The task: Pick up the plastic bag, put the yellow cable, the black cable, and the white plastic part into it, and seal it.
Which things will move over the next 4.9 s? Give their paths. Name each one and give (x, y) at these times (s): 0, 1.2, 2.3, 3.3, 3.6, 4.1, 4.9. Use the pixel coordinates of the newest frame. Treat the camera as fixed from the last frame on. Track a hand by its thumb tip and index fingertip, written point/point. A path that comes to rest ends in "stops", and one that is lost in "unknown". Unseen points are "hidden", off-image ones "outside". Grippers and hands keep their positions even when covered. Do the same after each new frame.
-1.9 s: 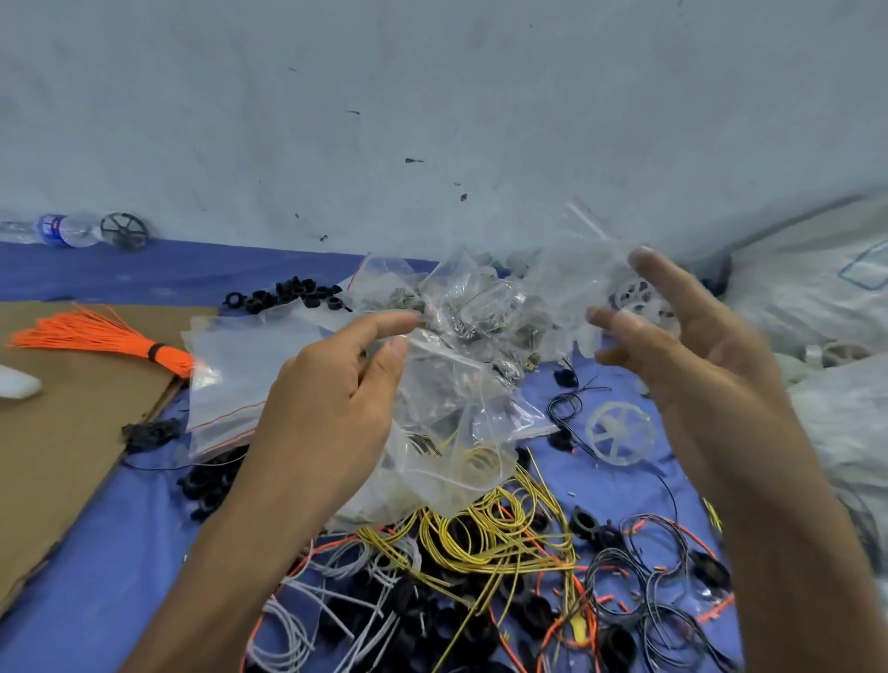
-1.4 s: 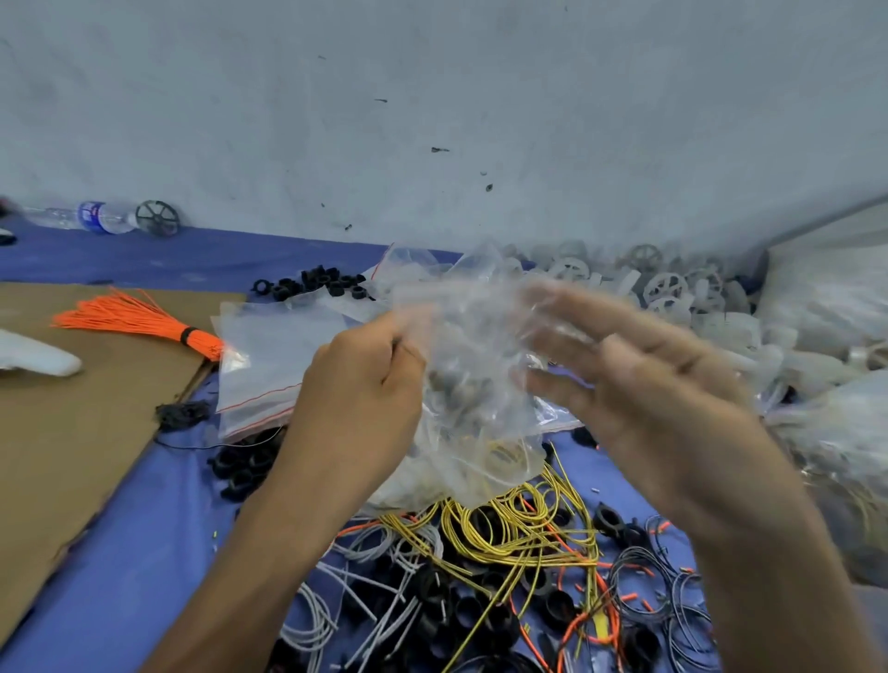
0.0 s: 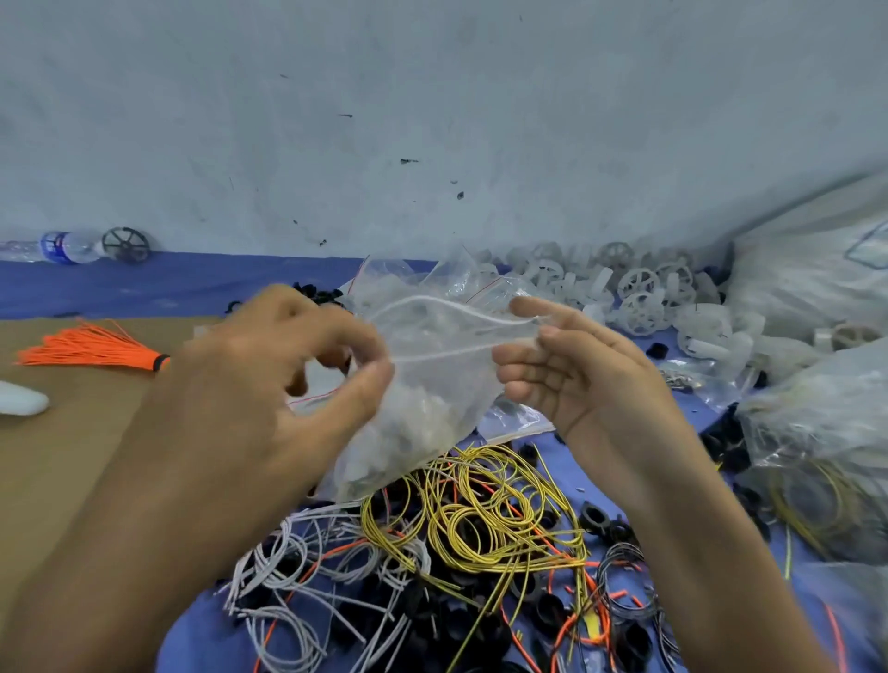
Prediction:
clear zip bag filled with parts: (416, 389) (485, 401) (486, 426) (501, 452) (497, 458) (494, 456) (489, 449)
left hand: (396, 376)/(392, 367) (360, 305)/(362, 310) (388, 322)/(388, 321) (475, 356)/(479, 353) (490, 367)/(495, 363) (484, 368)/(485, 361) (461, 360)/(456, 350)
right hand: (537, 337)/(506, 307) (590, 309)/(573, 320) (583, 311)/(574, 329) (526, 342)/(521, 298) (510, 367)/(505, 368) (505, 365)/(504, 368) (526, 366)/(533, 368)

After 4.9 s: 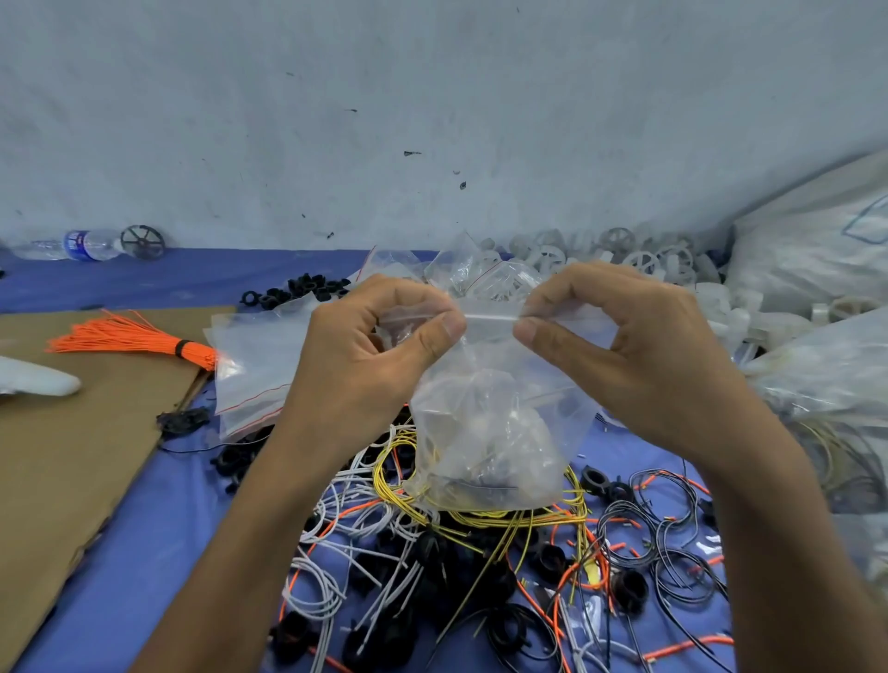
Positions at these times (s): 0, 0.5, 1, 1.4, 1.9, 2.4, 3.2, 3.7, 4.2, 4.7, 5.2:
clear zip bag filled with parts: (493, 409) (477, 395) (476, 411) (479, 422) (483, 414) (524, 372) (816, 429) stops
clear zip bag with red stripe: (259, 364) (259, 364) (259, 364) (259, 364) (259, 364) (259, 364) (259, 364) (259, 364) (306, 339) (392, 349) (426, 375)
left hand: (463, 316)/(458, 308) (428, 299)/(422, 296) (468, 316)/(456, 288) (499, 330)/(499, 327) (488, 330)/(488, 331) (420, 298)/(407, 312) (304, 422)/(321, 397) unknown
right hand: (523, 322)/(529, 323) (577, 307)/(582, 315) (546, 316)/(556, 320) (510, 329)/(513, 330) (529, 328)/(528, 332) (637, 266)/(644, 277) (831, 418)/(858, 364) (554, 298)/(539, 285) (542, 331)/(526, 324) (472, 381)/(447, 354) (471, 391)/(479, 395)

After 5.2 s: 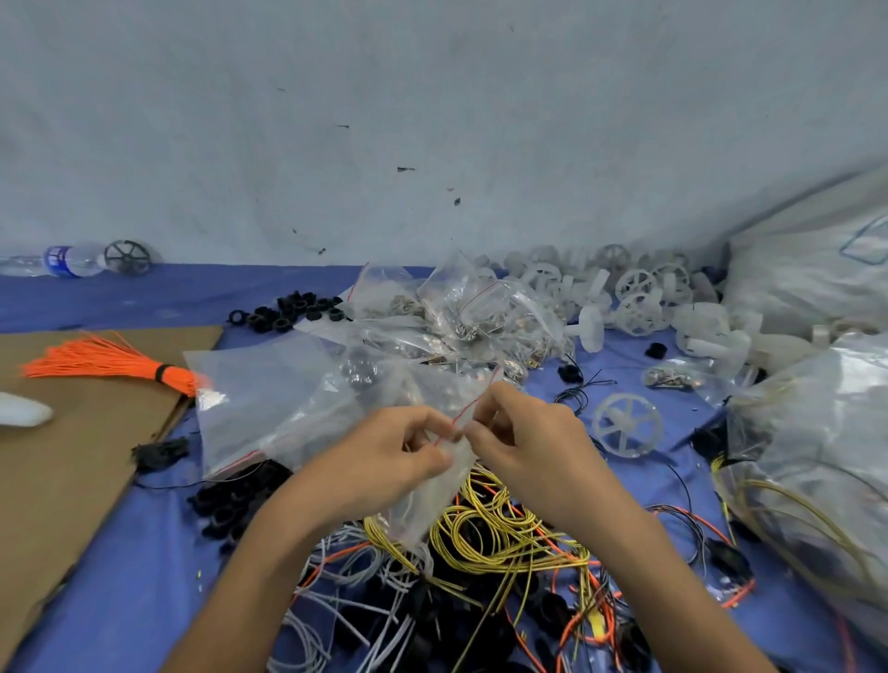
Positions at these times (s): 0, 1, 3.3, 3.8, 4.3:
clear zip bag with red stripe: (416, 437) (362, 395) hidden (337, 370) (277, 386)
coiled yellow cable: (493, 525) (477, 522) hidden (374, 434) hidden
left hand: (454, 449)/(466, 435) (338, 331)/(372, 316) unknown
right hand: (466, 426)/(475, 431) (465, 483)/(476, 497) unknown

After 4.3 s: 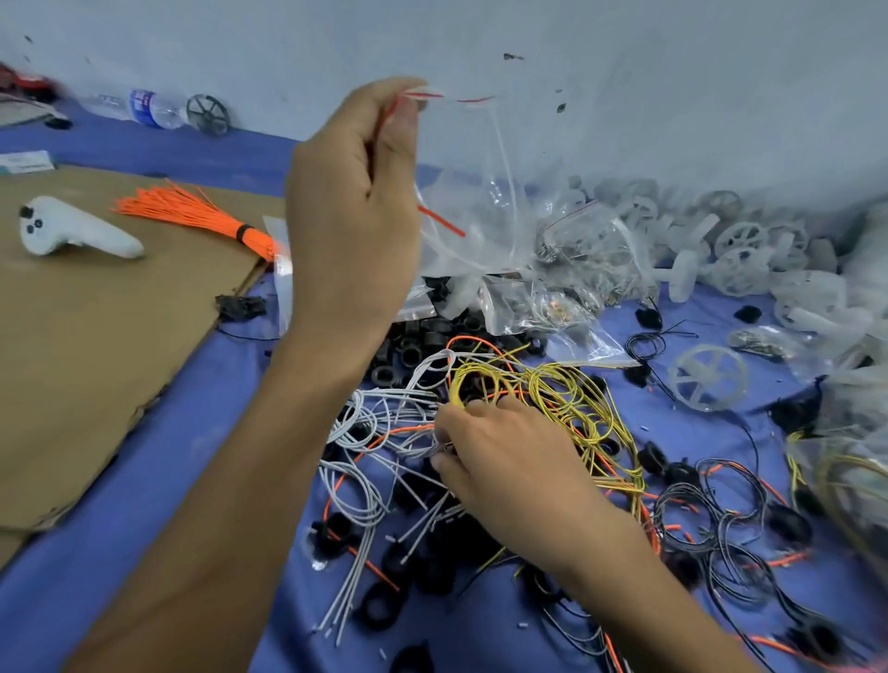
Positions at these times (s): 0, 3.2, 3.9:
clear zip bag with red stripe: (458, 201) (543, 332) (557, 323)
coiled yellow cable: hidden (529, 378) (511, 394)
black plastic ring: hidden (794, 277) (472, 378)
left hand: (394, 101)/(424, 94) (575, 172)/(591, 195) (565, 168)/(578, 189)
right hand: (433, 435)/(441, 428) (819, 279)/(807, 253) (707, 427)/(705, 416)

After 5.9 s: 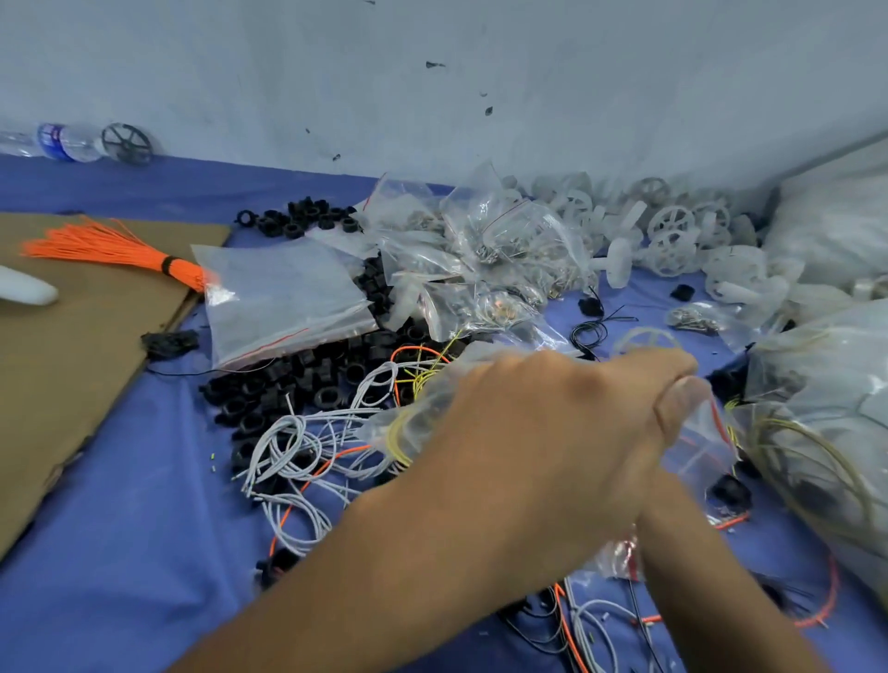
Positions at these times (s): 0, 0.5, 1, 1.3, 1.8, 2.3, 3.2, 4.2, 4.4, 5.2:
clear zip bag with red stripe: hidden (477, 302) (452, 254) (490, 292) (477, 303) (499, 295) (476, 294) (476, 315) (475, 305) (472, 293)
coiled yellow cable: hidden (448, 390) (412, 313) (355, 316) (356, 317) (349, 310) (338, 319) (341, 316) (333, 315) (328, 311)
white spoked plastic wheel: (648, 351) (648, 351) (649, 347) (626, 237) (521, 316) hidden hidden hidden hidden hidden
white plastic wheel with hub: hidden hidden (770, 283) (770, 283) (770, 283) (770, 283) (735, 315) (500, 314) hidden hidden

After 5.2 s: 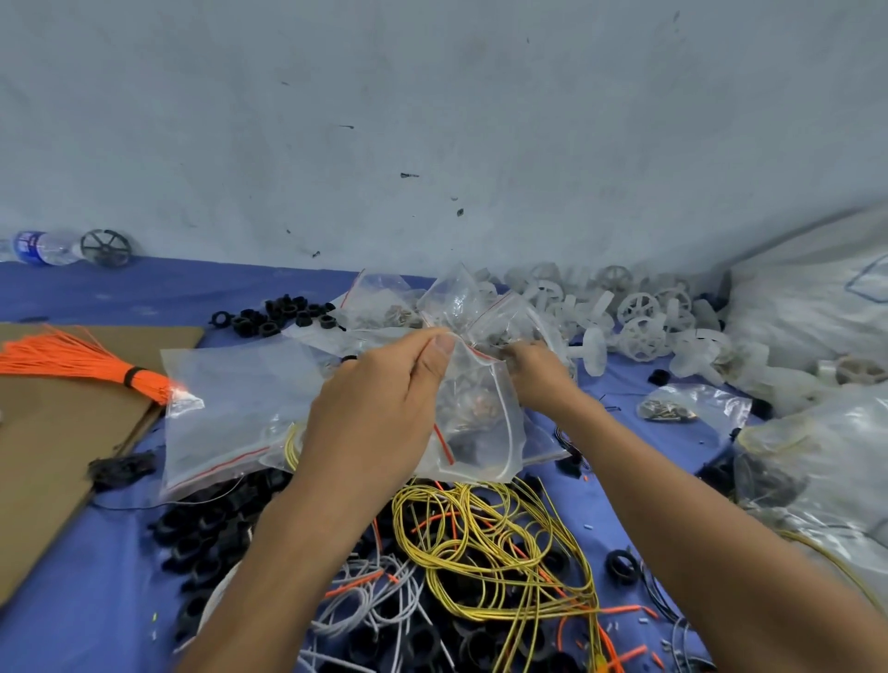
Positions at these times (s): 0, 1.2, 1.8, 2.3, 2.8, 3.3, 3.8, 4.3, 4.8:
clear zip bag with red stripe: (451, 416) (461, 427) (412, 440) (481, 432) (513, 439) (514, 425) (562, 467) (520, 428) (581, 465)
coiled yellow cable: (297, 447) (303, 450) (300, 457) (448, 525) (464, 529) (464, 506) (511, 526) (454, 490) (514, 526)
coiled black cable: hidden hidden hidden (448, 545) (469, 521) (468, 507) (507, 538) (445, 501) (497, 542)
white spoked plastic wheel: hidden hidden (345, 439) (480, 509) (506, 520) (512, 504) (528, 514) (485, 493) (530, 520)
white plastic wheel with hub: hidden hidden hidden (482, 482) (522, 453) (539, 441) (622, 500) (558, 461) (652, 509)
small packet of metal parts: (502, 364) (497, 404) hidden hidden hidden hidden hidden hidden hidden
left hand: (443, 334)/(456, 334) (462, 339)/(468, 336) (470, 503)/(522, 408) (378, 305)/(391, 293) (438, 328)/(441, 309) (439, 307)/(444, 294) (568, 376)/(580, 371) (442, 313)/(447, 313) (556, 368)/(547, 370)
right hand: (515, 367)/(506, 353) (517, 390)/(536, 372) (505, 403)/(490, 408) (606, 331)/(582, 279) (641, 316)/(613, 290) (673, 306)/(652, 279) (578, 385)/(567, 382) (649, 387)/(674, 397) (602, 405)/(596, 316)

